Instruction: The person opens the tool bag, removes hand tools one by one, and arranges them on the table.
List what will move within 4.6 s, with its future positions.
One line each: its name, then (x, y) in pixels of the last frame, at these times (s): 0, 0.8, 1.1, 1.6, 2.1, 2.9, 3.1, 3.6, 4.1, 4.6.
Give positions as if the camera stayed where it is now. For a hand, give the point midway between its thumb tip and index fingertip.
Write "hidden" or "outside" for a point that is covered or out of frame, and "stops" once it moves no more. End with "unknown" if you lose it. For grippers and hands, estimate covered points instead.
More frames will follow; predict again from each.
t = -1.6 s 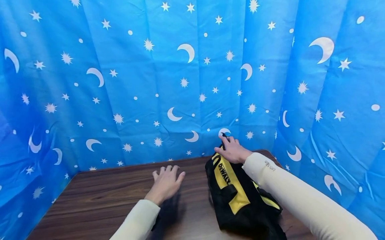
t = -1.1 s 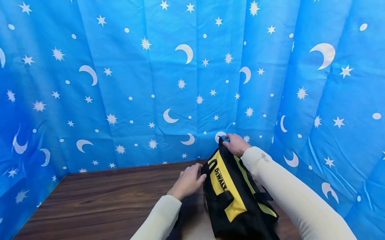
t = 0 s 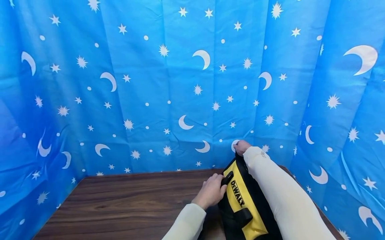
left hand: (217, 180) (217, 179) (217, 179) (217, 179) (219, 180) (224, 172) (230, 164) (232, 156) (234, 157) (233, 161)
right hand: (225, 147) (229, 145) (230, 145) (231, 148) (233, 148) stops

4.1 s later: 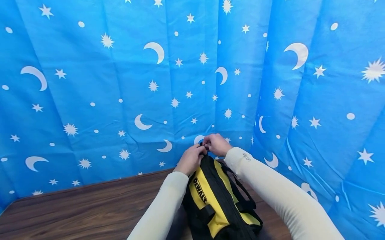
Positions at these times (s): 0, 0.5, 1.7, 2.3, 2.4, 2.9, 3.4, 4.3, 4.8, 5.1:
left hand: (196, 154) (196, 158) (188, 147) (193, 151) (195, 154) (196, 159) (193, 159) (187, 158) (182, 159) (179, 160)
right hand: (197, 146) (197, 145) (198, 153) (204, 160) (204, 160) (207, 167) (213, 178) (235, 213) (244, 234) outside

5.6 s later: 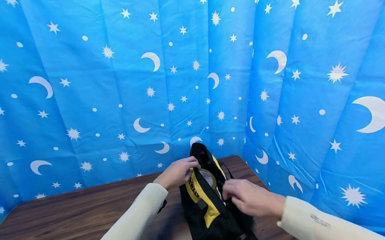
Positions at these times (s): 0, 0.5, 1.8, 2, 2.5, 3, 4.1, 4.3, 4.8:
clear packing tape roll: (206, 179) (206, 179) (206, 179) (204, 182) (205, 182) (205, 182) (188, 153) (163, 158) (112, 195)
left hand: (188, 168) (183, 178) (187, 176) (195, 179) (191, 186) (193, 184) (169, 163) (146, 168) (96, 205)
right hand: (220, 196) (199, 180) (215, 169) (219, 160) (228, 160) (230, 161) stops

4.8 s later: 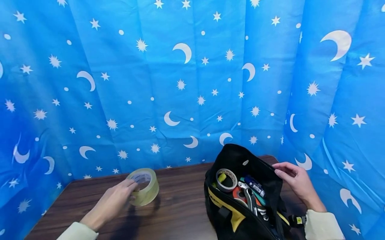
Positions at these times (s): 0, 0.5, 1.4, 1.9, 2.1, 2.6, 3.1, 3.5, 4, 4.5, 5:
clear packing tape roll: (142, 187) (130, 193) (111, 191) (95, 192) (91, 192) stops
left hand: (129, 192) (119, 199) (98, 198) (82, 198) (79, 198) (85, 189) (144, 163) (174, 164) (225, 176) (239, 187) (239, 189)

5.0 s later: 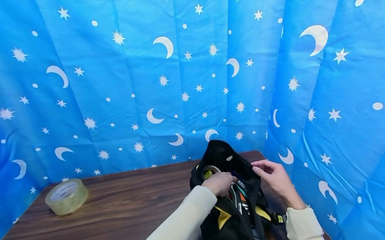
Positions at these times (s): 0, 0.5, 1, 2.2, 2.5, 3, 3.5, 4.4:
silver utility knife: (234, 195) (234, 196) (231, 189) (158, 162) (131, 176) (107, 187) (102, 193) (102, 194)
left hand: (224, 186) (224, 190) (218, 178) (136, 156) (110, 171) (86, 186) (86, 201) (96, 207)

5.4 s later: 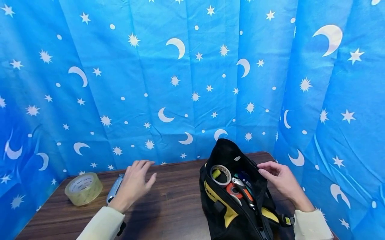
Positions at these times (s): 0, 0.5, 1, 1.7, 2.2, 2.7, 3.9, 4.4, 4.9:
white tape roll with yellow core: hidden hidden hidden (235, 202) (236, 203) (235, 201) (197, 153) (153, 172) (140, 183)
left hand: (148, 167) (191, 169) (229, 185) (219, 197) (221, 202) (224, 206) (180, 166) (141, 181) (130, 190)

